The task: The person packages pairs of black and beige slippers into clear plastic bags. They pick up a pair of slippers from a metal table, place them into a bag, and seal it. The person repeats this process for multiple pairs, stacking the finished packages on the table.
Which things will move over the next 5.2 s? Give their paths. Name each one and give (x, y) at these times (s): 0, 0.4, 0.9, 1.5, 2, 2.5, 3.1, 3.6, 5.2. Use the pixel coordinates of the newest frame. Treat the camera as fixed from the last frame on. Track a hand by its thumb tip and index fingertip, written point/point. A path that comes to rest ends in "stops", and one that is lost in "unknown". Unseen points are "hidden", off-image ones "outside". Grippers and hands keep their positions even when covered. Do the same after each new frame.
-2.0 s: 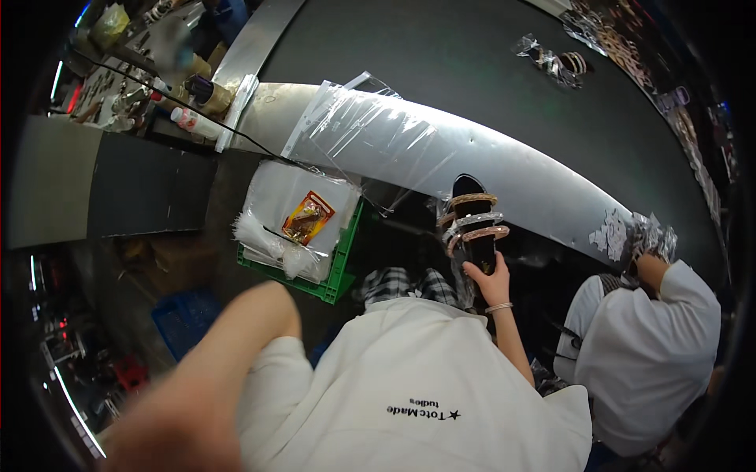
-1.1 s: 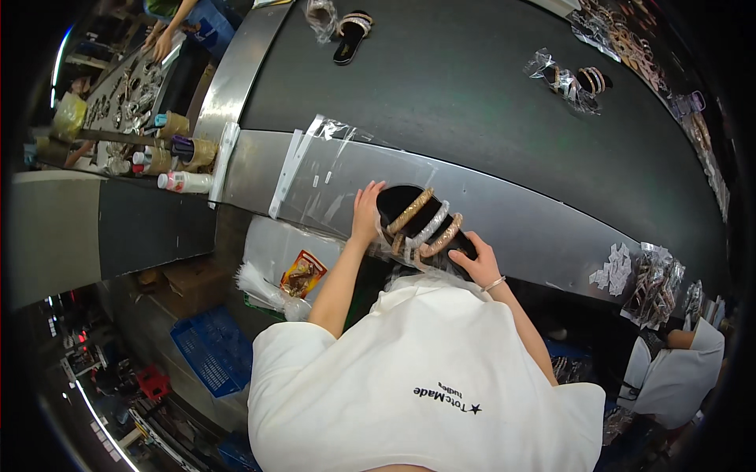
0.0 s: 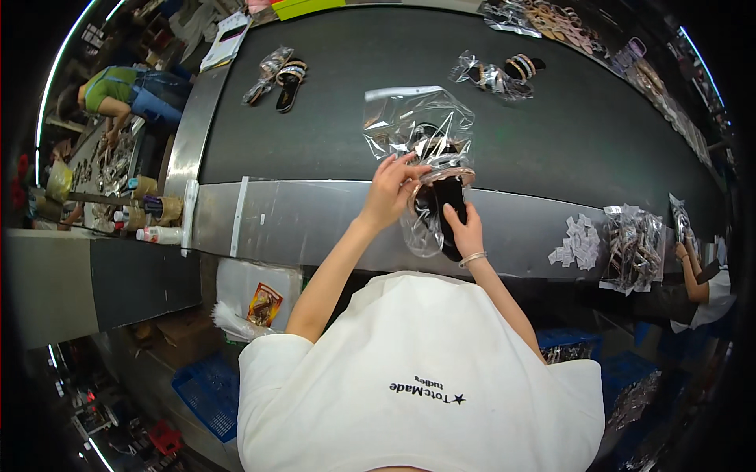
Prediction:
pair of black and beige slippers: (441, 192) (463, 159) (506, 132) (451, 201) (468, 167) (466, 184) (466, 184) (480, 205) (647, 244)
clear plastic bag with white header: (416, 130) (453, 124) (505, 124) (452, 198) (465, 173) (466, 191) (469, 181) (485, 197) (647, 244)
left hand: (421, 186)/(425, 179) (473, 217)/(481, 215) (450, 229)/(457, 230) (432, 229)/(439, 227) (444, 216)/(445, 222) (422, 226)/(432, 234) (420, 229)/(429, 223) (444, 218)/(449, 220) unknown
right hand: (444, 210)/(452, 208) (471, 198)/(482, 198) (512, 164)/(506, 169) (456, 222)/(482, 214) (475, 210)/(505, 191) (427, 242)/(432, 239) (499, 250)/(492, 237) (506, 240)/(496, 241) (691, 189)/(717, 142)

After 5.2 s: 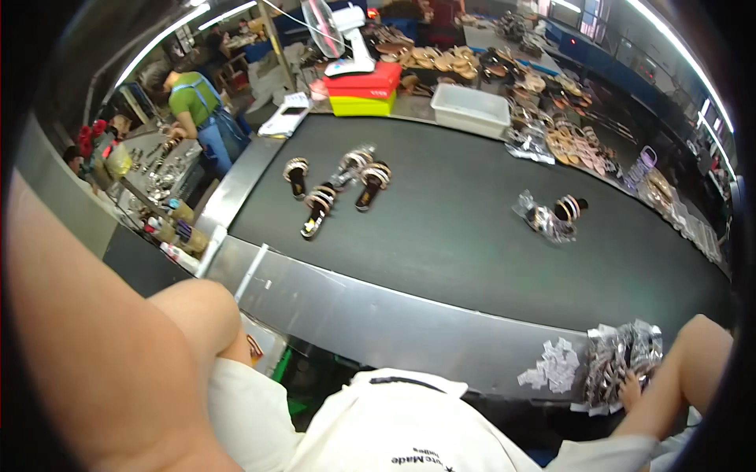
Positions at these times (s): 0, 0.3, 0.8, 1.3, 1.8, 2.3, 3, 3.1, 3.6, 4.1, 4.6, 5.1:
black slipper with beige straps: (295, 177) (295, 177) (295, 177) (295, 177) (295, 177) (295, 177) (357, 276) (376, 301) (386, 309) stops
right hand: (528, 293)/(561, 236) (562, 268)/(586, 218) (616, 324)/(597, 313) (615, 367)/(588, 362) (611, 308)/(606, 300) (374, 183)/(377, 177) (381, 295)/(378, 288) (391, 316)/(390, 306) (320, 337)/(314, 324) (256, 361)/(251, 349) (256, 348)/(258, 338) (257, 350)/(257, 340)

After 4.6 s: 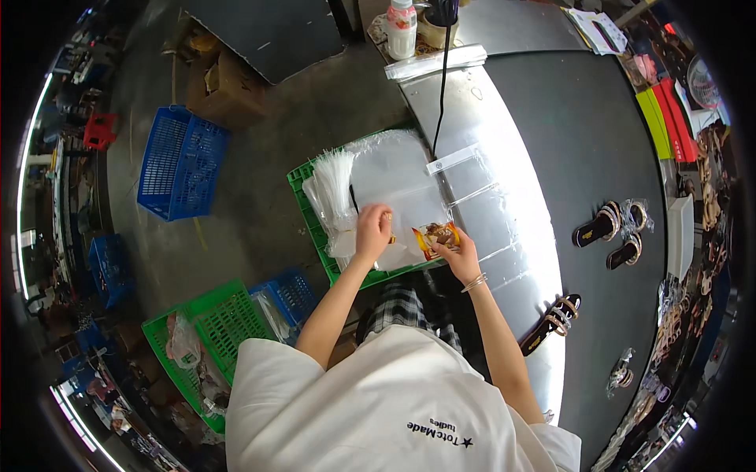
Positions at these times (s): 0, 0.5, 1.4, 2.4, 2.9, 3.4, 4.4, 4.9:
small clear plastic bag: hidden hidden (394, 184) (346, 183) (339, 200) (350, 204) (547, 318) (562, 344)
orange snack packet: (436, 238) (435, 240) (421, 243) (412, 222) (414, 216) (414, 220) (422, 224) (422, 224)
small red snack packet: (389, 234) (385, 226) (391, 227) (396, 210) (398, 202) (398, 202) hidden hidden
left hand: (383, 219)/(387, 213) (384, 222)/(375, 203) (392, 240)/(390, 243) (315, 197)/(320, 188) (317, 204)/(317, 193) (336, 203)/(332, 197) (534, 307)/(527, 307) (553, 294)/(542, 309)
right hand: (435, 245)/(441, 231) (432, 246)/(436, 230) (422, 246)/(419, 230) (412, 224)/(422, 215) (416, 217)/(428, 209) (422, 217)/(433, 209) (526, 324)/(542, 321) (529, 330)/(540, 333)

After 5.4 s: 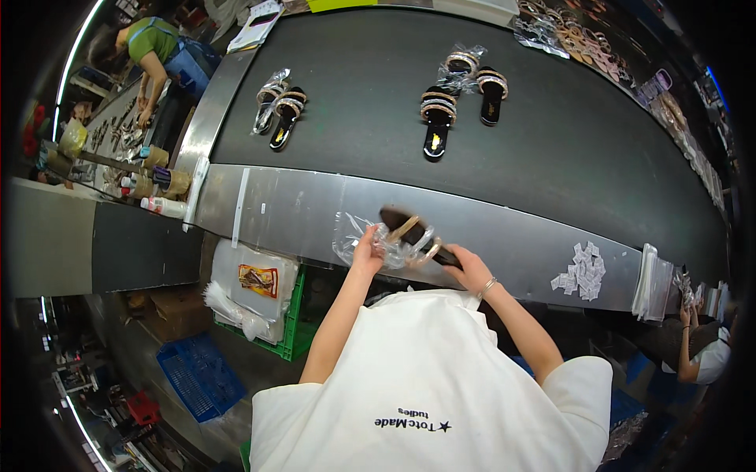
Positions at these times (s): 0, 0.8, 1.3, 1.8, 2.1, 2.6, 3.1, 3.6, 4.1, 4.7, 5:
black slipper with beige straps: (416, 237) (441, 218) (427, 215) (390, 199) (374, 191) (355, 230) (361, 233) (386, 242) (394, 248) (394, 232) (435, 198)
black slipper with beige straps: (437, 123) (437, 123) (437, 123) (466, 137) (397, 170) (361, 216) (368, 216) (394, 225) (405, 234) (417, 220) (474, 189)
clear plastic bag with white header: (293, 215) (293, 215) (293, 215) (293, 215) (293, 215) (289, 215) (293, 221) (313, 222) (325, 225) (395, 205) (448, 152)
small clear plastic bag: (369, 242) (436, 203) (423, 205) (387, 187) (366, 185) (349, 226) (356, 233) (383, 243) (391, 251) (393, 232) (434, 201)
small white sachet: hidden hidden (561, 283) (463, 149) (401, 190) (378, 231) (383, 229) (410, 238) (417, 247) (450, 221) (472, 203)
left hand: (367, 225)/(376, 226) (406, 197)/(433, 203) (389, 203)/(423, 204) (368, 197)/(384, 194) (362, 195)/(371, 189) (312, 218)/(310, 215) (327, 222)/(321, 214) (340, 229)/(337, 223) (352, 226)/(350, 223) (436, 261)/(443, 253) (431, 235)/(441, 233)
right hand: (447, 268)/(448, 248) (499, 249)/(494, 241) (563, 281)/(563, 283) (466, 151)/(476, 155) (408, 184)/(411, 186) (384, 225)/(398, 222) (387, 227)/(404, 227) (414, 237)/(430, 238) (423, 243)/(436, 241) (438, 242)/(445, 240) (476, 210)/(476, 218)

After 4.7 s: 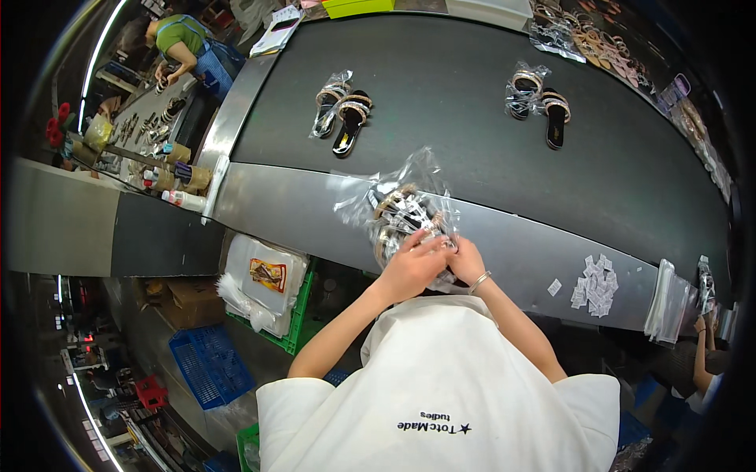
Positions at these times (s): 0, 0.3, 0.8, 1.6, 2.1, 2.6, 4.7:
black slipper with beige straps: (393, 234) (428, 200) (427, 218) (633, 289) stops
black slipper with beige straps: (416, 222) (466, 191) (468, 202) (647, 293) stops
clear plastic bag with white header: (396, 206) (447, 154) (450, 205) (462, 205) (458, 209) (639, 285) (639, 285)
small clear plastic bag: (391, 234) (429, 203) (430, 219) (434, 185) (434, 185) (434, 185) hidden
small white sachet: (450, 225) (471, 207) (467, 221) hidden hidden hidden hidden
left hand: (432, 264)/(439, 257) (430, 238)/(440, 236) (450, 269)/(454, 250) (412, 242)/(420, 250) (399, 235)/(406, 243) (396, 227)/(407, 222) unknown
right hand: (438, 245)/(447, 244) (474, 213)/(476, 223) (464, 225)/(479, 221) (411, 256)/(416, 253) (407, 256)/(411, 254) (489, 278)/(485, 263) (655, 317)/(657, 314)

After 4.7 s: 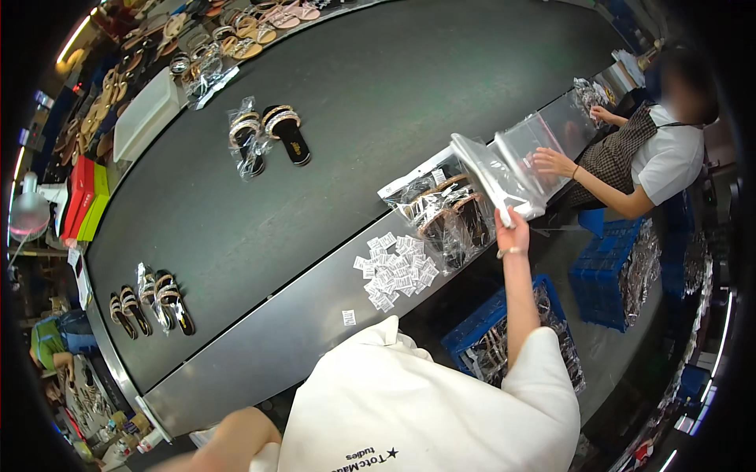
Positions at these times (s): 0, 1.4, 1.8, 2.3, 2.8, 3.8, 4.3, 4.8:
stack of clear plastic bags: (499, 179) (181, 393) (169, 402) (180, 386) (157, 395) (193, 401) (204, 381) (191, 396)
right hand: (510, 210)/(512, 201) (140, 347)/(140, 341) (172, 407)/(158, 391) (160, 394)/(162, 387) (140, 413)/(137, 401) (161, 417)/(162, 425) (207, 404)/(193, 397) (192, 419)/(183, 413)

